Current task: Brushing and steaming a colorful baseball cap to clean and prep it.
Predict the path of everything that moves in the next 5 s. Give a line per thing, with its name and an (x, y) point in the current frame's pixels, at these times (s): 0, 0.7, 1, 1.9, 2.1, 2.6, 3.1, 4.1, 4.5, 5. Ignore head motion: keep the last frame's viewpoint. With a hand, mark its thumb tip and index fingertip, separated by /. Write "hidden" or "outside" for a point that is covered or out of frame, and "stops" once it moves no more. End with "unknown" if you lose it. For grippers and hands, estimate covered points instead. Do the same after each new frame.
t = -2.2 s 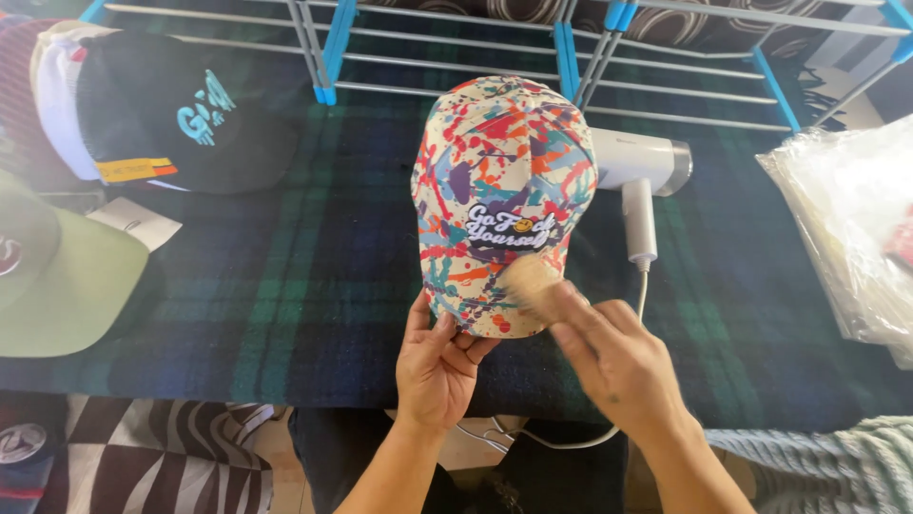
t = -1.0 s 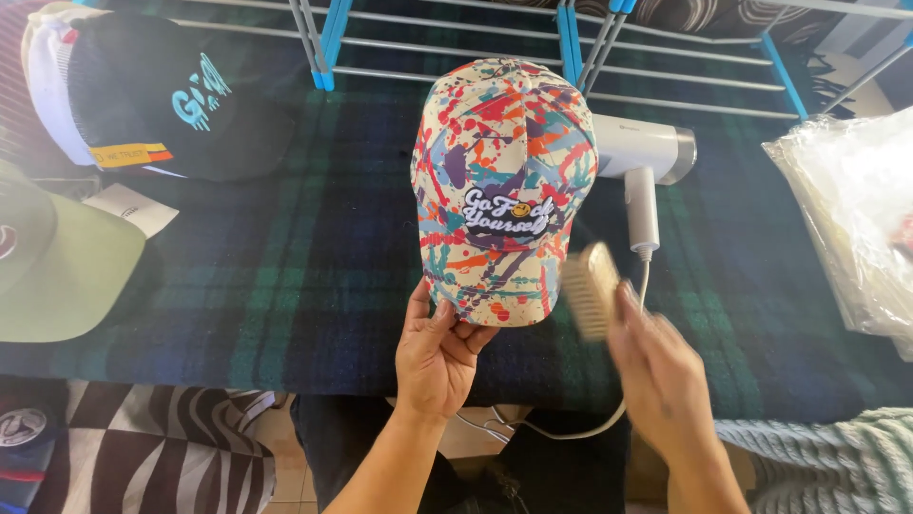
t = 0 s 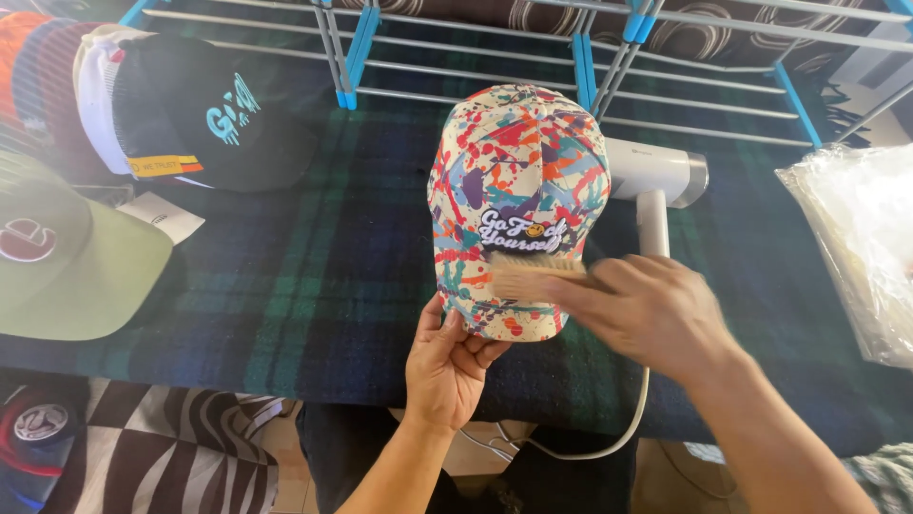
wooden cleaning brush: (549, 278) (638, 249) (595, 290) (619, 232) (659, 179) (611, 89) (584, 81) (739, 268) (743, 267) (751, 275)
left hand: (454, 314)/(454, 292) (450, 313)/(454, 292) (451, 315)/(453, 293) (454, 315)/(457, 296) (452, 314)/(452, 295) (453, 312)/(454, 294) (453, 312)/(453, 297) (479, 78)/(473, 71) (480, 82)/(495, 84) (517, 62)/(531, 74)
right hand: (570, 299)/(551, 285) (630, 268)/(647, 236) (604, 304)/(607, 281) (624, 219)/(605, 242) (678, 187)/(663, 167) (632, 96)/(607, 100) (560, 55)/(581, 127) (771, 278)/(759, 261) (743, 274)/(757, 249) (641, 105)/(622, 77)

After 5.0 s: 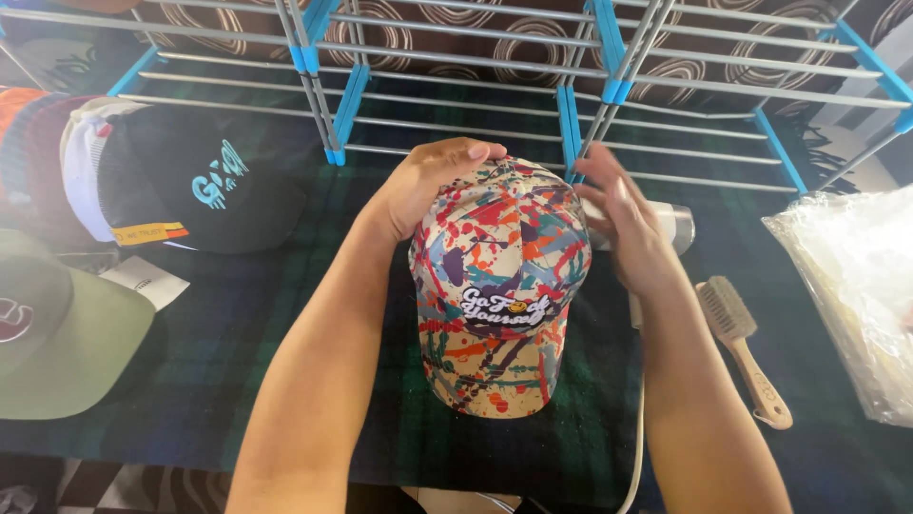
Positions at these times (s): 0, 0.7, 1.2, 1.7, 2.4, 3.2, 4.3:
white handheld garment steamer: (666, 228) (666, 228) (666, 228) (666, 228) (664, 221) hidden (439, 93)
left hand: (488, 148)/(506, 153) (438, 145)/(481, 185) (444, 152)/(487, 183) (390, 145)/(422, 150) (339, 307)/(339, 280) (576, 393)/(550, 311) (397, 164)/(393, 139)
right hand: (616, 182)/(598, 148) (563, 165)/(503, 188) (577, 164)/(516, 191) (637, 211)/(644, 216) (659, 291)/(662, 282) (478, 411)/(543, 358) (565, 259)/(582, 207)

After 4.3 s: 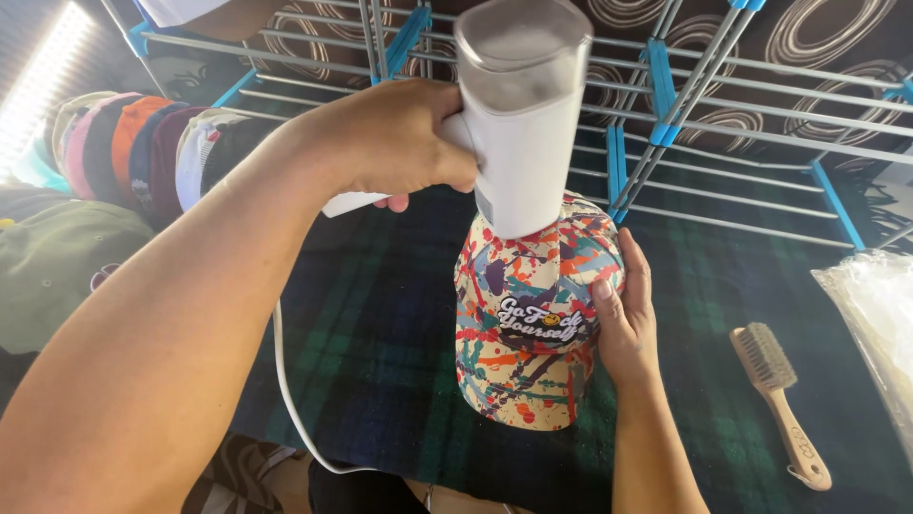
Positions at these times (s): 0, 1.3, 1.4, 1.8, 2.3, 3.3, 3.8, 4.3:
white handheld garment steamer: (521, 126) (371, 218) (371, 231) (372, 262) (418, 129) (362, 235) (365, 195) (505, 103)
left hand: (466, 179)/(462, 159) (389, 276)/(382, 285) (389, 287)/(384, 299) (386, 314)/(379, 326) (425, 201)/(400, 195) (395, 289)/(388, 313) (372, 261)/(346, 265) (475, 157)/(476, 121)

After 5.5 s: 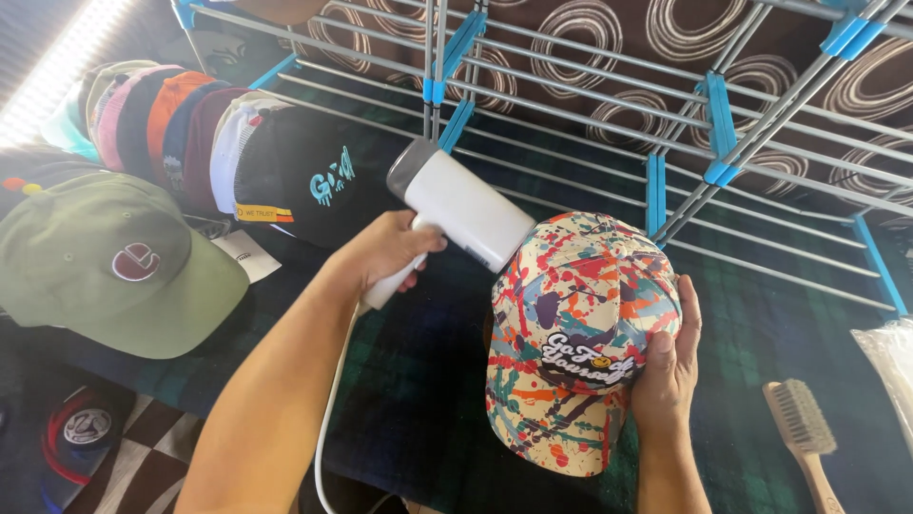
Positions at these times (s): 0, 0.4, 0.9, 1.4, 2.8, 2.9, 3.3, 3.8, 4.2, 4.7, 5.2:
white handheld garment steamer: (461, 206) (467, 167) (592, 146) (461, 188) (621, 130) (619, 124) (547, 140) (500, 186) (519, 121) (621, 129) (514, 162)
left hand: (440, 242)/(430, 244) (435, 219)/(426, 209) (530, 188)/(522, 151) (432, 236)/(426, 222) (573, 150)/(551, 134) (571, 142)/(548, 125) (514, 163)/(494, 162) (471, 208)/(462, 212) (477, 156)/(473, 147) (565, 145)/(549, 135) (481, 187)/(474, 186)

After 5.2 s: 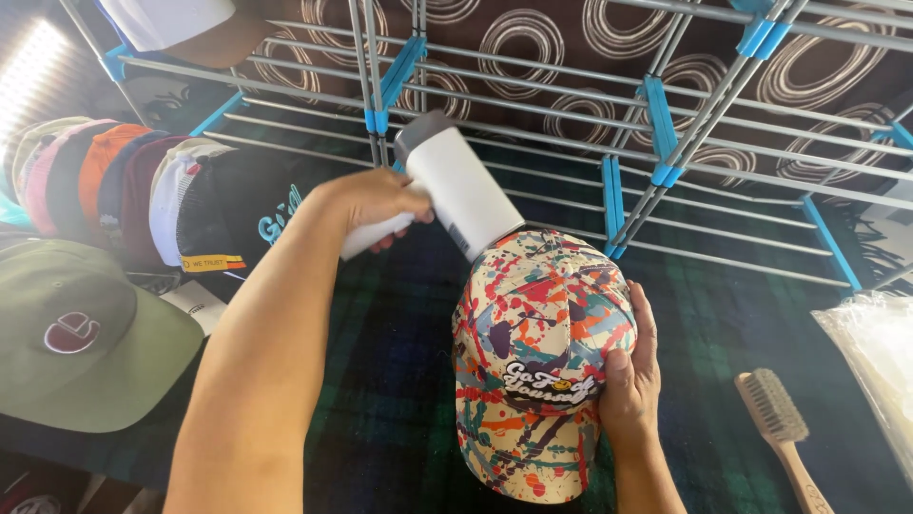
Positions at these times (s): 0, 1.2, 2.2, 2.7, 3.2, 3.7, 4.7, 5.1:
white handheld garment steamer: (458, 187) (584, 149) (570, 152) (556, 158) (589, 148) (571, 150) (665, 179) (711, 140)
left hand: (426, 216)/(422, 214) (528, 165)/(518, 148) (532, 160)/(522, 149) (517, 170)/(513, 158) (531, 155)/(525, 140) (530, 164)/(522, 153) (626, 174)/(617, 142) (649, 137)/(648, 140)
right hand: (618, 346)/(635, 289) (613, 346)/(632, 294) (616, 350)/(635, 294) (620, 352)/(635, 295) (615, 347)/(633, 294) (617, 354)/(633, 296) (662, 350)/(658, 303) (735, 336)/(714, 326)

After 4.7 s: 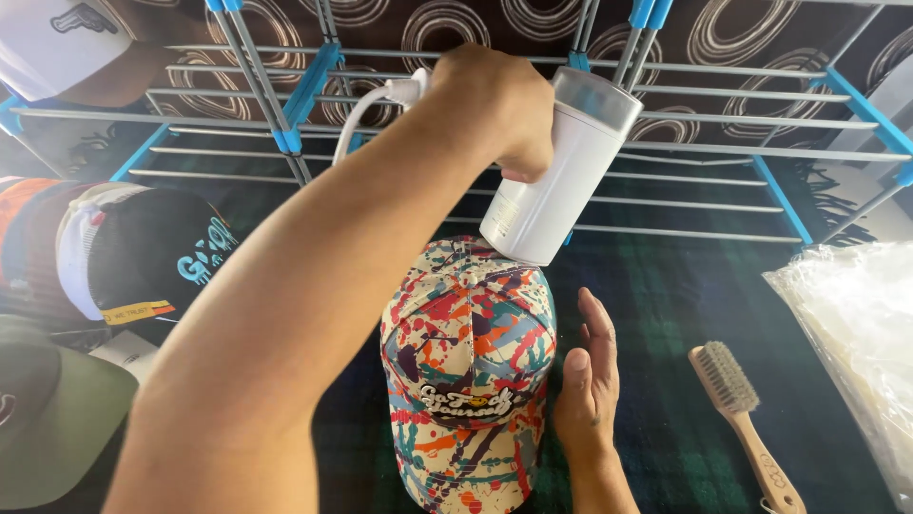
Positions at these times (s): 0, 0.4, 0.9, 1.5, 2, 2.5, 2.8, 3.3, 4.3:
white handheld garment steamer: (562, 171) (603, 124) (838, 214) (755, 272) (716, 196) (567, 179) (512, 162) (538, 174) (583, 181)
left hand: (518, 172)/(512, 137) (540, 130)/(545, 131) (687, 341)/(618, 251) outside/(754, 389) outside/(694, 496) (458, 492)/(443, 471) (461, 486)/(442, 468) (459, 489)/(440, 470) (445, 487)/(444, 471)
right hand: (579, 351)/(584, 296) (647, 328)/(632, 318) outside/(684, 335) (891, 469)/(820, 432) (713, 266)/(678, 267) (607, 214)/(587, 198) (553, 174)/(547, 184) (567, 184)/(588, 216) (623, 228)/(617, 231)

